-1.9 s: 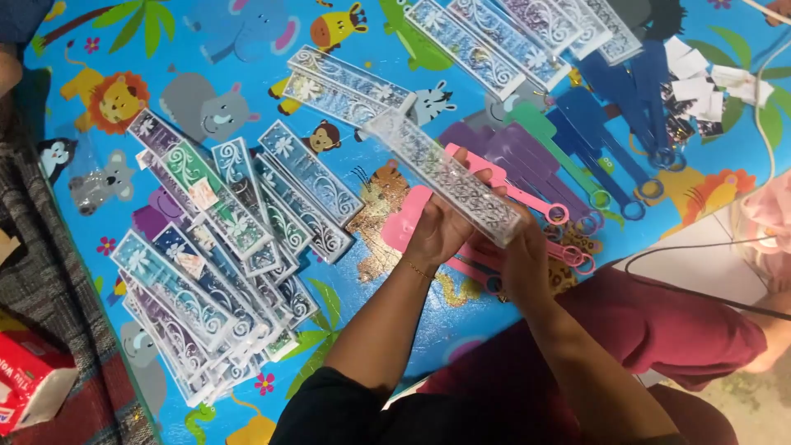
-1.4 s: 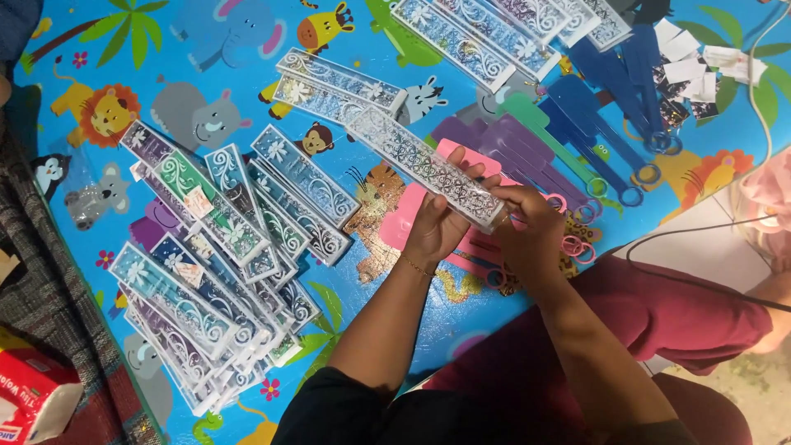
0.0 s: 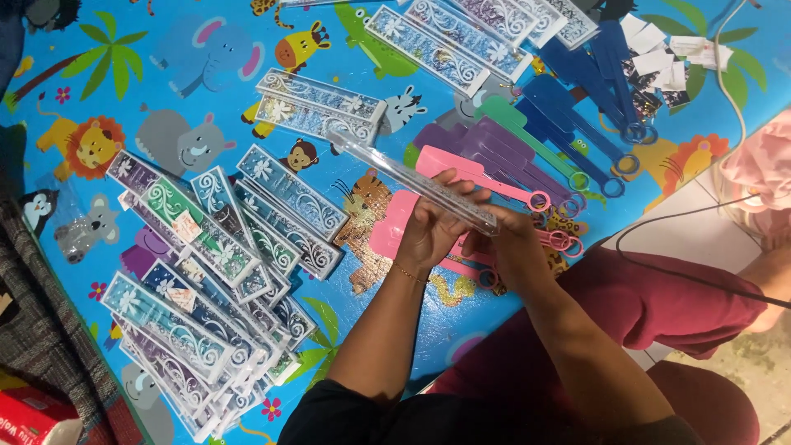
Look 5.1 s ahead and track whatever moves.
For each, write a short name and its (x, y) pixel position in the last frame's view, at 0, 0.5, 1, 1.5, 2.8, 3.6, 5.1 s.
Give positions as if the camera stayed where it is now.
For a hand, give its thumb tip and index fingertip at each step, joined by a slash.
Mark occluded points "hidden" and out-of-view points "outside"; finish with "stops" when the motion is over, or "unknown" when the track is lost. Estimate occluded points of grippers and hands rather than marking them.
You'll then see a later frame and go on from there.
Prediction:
clear plastic gift box with white floral print: (418, 183) (426, 175) (414, 171) (415, 168) (395, 168) (391, 168) (398, 170)
purple plastic hand fan with ring handle: (519, 164) (519, 164) (519, 164) (508, 158) (510, 223) (487, 258) (465, 219)
left hand: (420, 212)/(453, 172) (432, 195)/(453, 164) (375, 183)/(453, 176) (403, 185)/(446, 165) (375, 189)/(412, 163) (377, 191)/(427, 171) (411, 196)/(415, 163)
right hand: (478, 216)/(458, 219) (447, 259)/(420, 276) (496, 221)/(486, 219) (524, 187)/(535, 174) (529, 245)/(524, 229) (518, 276)/(515, 251) (496, 251)/(494, 231)

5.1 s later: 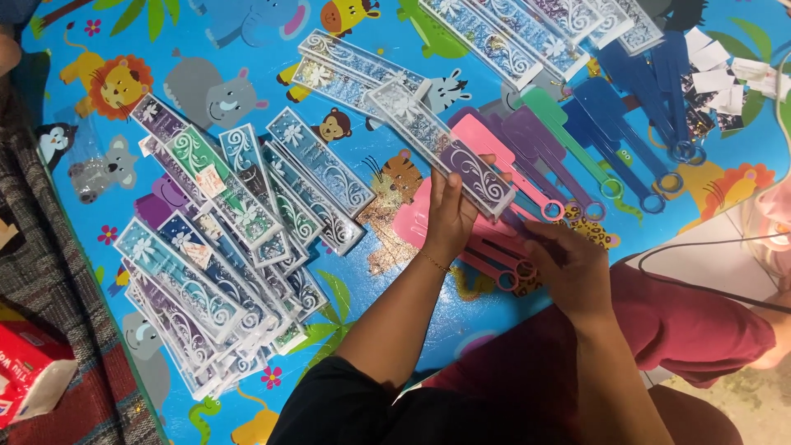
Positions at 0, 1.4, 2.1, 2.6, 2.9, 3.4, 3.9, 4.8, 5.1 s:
clear plastic gift box with white floral print: (441, 148) (448, 146) (461, 149) (460, 150) (461, 152) (472, 149) (487, 140) (480, 155) (485, 155)
purple plastic hand fan with ring handle: (504, 208) (511, 207) (506, 211) (476, 178) (469, 166) (473, 153) (487, 140) (480, 155) (485, 155)
left hand: (452, 176)/(458, 144) (454, 174)/(445, 142) (469, 176)/(470, 143) (448, 170)/(494, 161) (445, 168)/(491, 159) (452, 169)/(490, 163) (472, 170)/(497, 149) (470, 184)/(492, 159) (476, 183)/(503, 164)
right hand: (528, 245)/(528, 225) (548, 256)/(547, 240) (538, 257)/(537, 240) (510, 263)/(512, 227) (510, 245)/(517, 213) (492, 227)/(509, 182) (495, 213)/(513, 177) (656, 118)/(659, 97) (717, 80)/(752, 67)

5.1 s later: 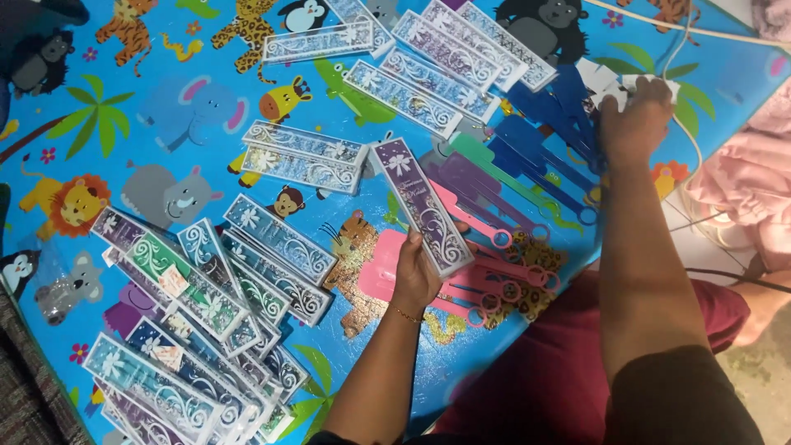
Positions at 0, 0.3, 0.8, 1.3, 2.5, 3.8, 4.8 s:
clear plastic gift box with white floral print: (421, 206) (424, 205) (410, 209) (390, 208) (398, 207) (401, 192) (445, 230)
purple plastic hand fan with ring handle: (421, 206) (424, 205) (410, 209) (388, 207) (396, 206) (399, 190) (443, 229)
small black and white card: hidden hidden (598, 116) (473, 226) (439, 221) (426, 209) (473, 237)
left hand: (418, 234)/(440, 210) (419, 231)/(436, 206) (415, 233)/(423, 190) (410, 220)/(407, 189) (410, 221)/(418, 188) (409, 212)/(445, 192) (397, 218)/(401, 180)
right hand: (611, 98)/(636, 83) (608, 106)/(628, 95) (601, 119)/(588, 116) (488, 226)/(468, 216) (458, 243)/(447, 205) (451, 222)/(440, 205) (506, 239)/(487, 228)

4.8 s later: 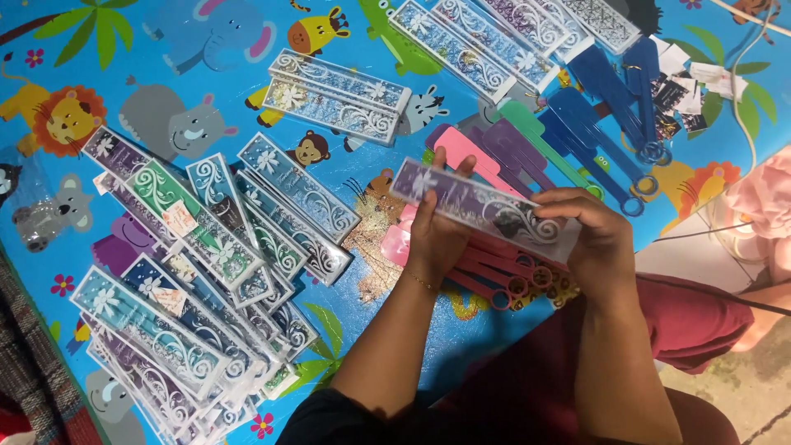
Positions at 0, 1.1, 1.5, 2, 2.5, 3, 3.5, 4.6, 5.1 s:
clear plastic gift box with white floral print: (484, 210) (471, 195) (479, 185) (470, 185) (492, 168) (515, 169) (513, 163) (531, 159) (521, 140)
purple plastic hand fan with ring handle: (482, 209) (466, 191) (476, 184) (469, 185) (492, 168) (515, 169) (514, 161) (531, 157) (521, 140)
small black and white card: (514, 221) (482, 199) (460, 170) (447, 170) (477, 153) (509, 135) (515, 135) (536, 130) (519, 108)
left hand: (433, 190)/(440, 150) (465, 212)/(486, 172) (467, 202)/(486, 167) (481, 203)/(491, 171) (485, 201)/(476, 158) (509, 233)/(508, 173) (505, 221)/(500, 181) (498, 218)/(506, 209) (514, 218)/(520, 212)
right hand: (549, 228)/(536, 213) (543, 226)/(529, 209) (559, 224)/(548, 220) (525, 232)/(542, 193) (506, 231)/(504, 213) (533, 217)/(542, 207) (524, 217)/(526, 207) (538, 219)/(532, 218) (539, 215)/(534, 210)

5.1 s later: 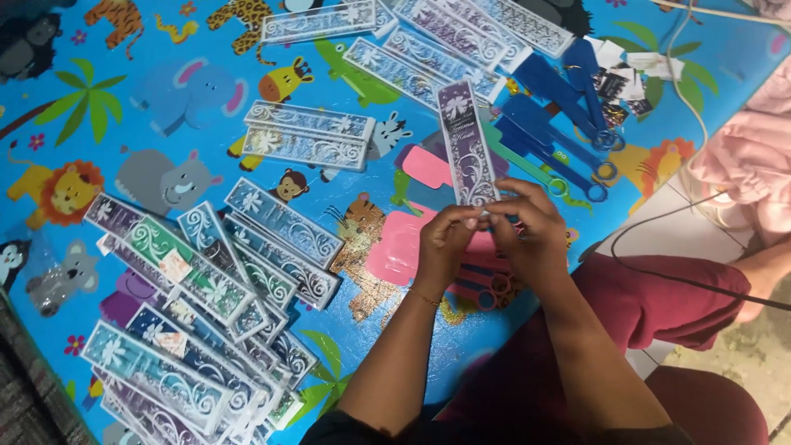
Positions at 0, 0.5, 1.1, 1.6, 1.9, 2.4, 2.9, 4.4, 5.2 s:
clear plastic gift box with white floral print: (467, 147) (465, 144) (476, 145) (470, 143) (469, 141) (438, 193) (451, 196) (472, 199) (486, 202)
purple plastic hand fan with ring handle: (467, 147) (465, 144) (476, 145) (470, 143) (469, 141) (438, 193) (451, 196) (472, 199) (486, 202)
small black and white card: (460, 119) (457, 116) (469, 118) (458, 116) (459, 113) (411, 176) (424, 186) (436, 189) (440, 187)
left hand: (476, 218)/(481, 212) (480, 216)/(486, 213) (493, 222)/(502, 220) (491, 221)/(506, 216) (486, 223)/(494, 202) (381, 210)/(374, 176) (407, 206)/(406, 185) (408, 197)/(405, 165) (408, 196)/(417, 162)
right hand: (494, 211)/(488, 207) (494, 213)/(492, 208) (504, 217)/(502, 215) (513, 214)/(506, 210) (511, 214)/(508, 210) (508, 229)/(504, 231) (515, 204)/(522, 209) (549, 208)/(532, 192) (535, 239)/(558, 179)

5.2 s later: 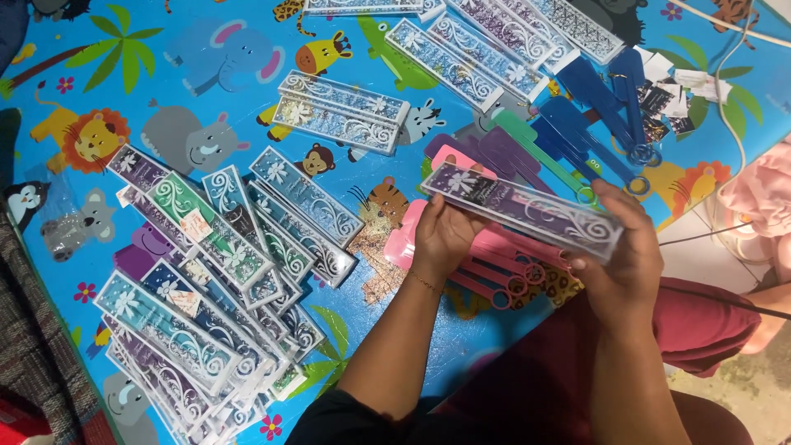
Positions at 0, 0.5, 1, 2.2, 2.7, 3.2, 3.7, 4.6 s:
clear plastic gift box with white floral print: (522, 211) (548, 217) (540, 209) (460, 182) (526, 150) (541, 153) (539, 162) (543, 157)
purple plastic hand fan with ring handle: (522, 211) (548, 217) (538, 208) (460, 179) (526, 147) (541, 152) (539, 161) (543, 156)
small black and white card: (476, 189) (494, 192) hidden hidden hidden hidden hidden hidden
left hand: (439, 194)/(451, 161) (463, 202)/(466, 162) (448, 200)/(448, 159) (443, 204)/(488, 175) (507, 235)/(492, 173) (513, 215)/(516, 198) stops
right hand: (573, 256)/(604, 197) (595, 279)/(662, 197) (587, 255)/(652, 189) (480, 255)/(485, 232) (525, 224)/(527, 201) (535, 220)/(528, 203) (529, 219)/(526, 207) (540, 217)/(532, 205)

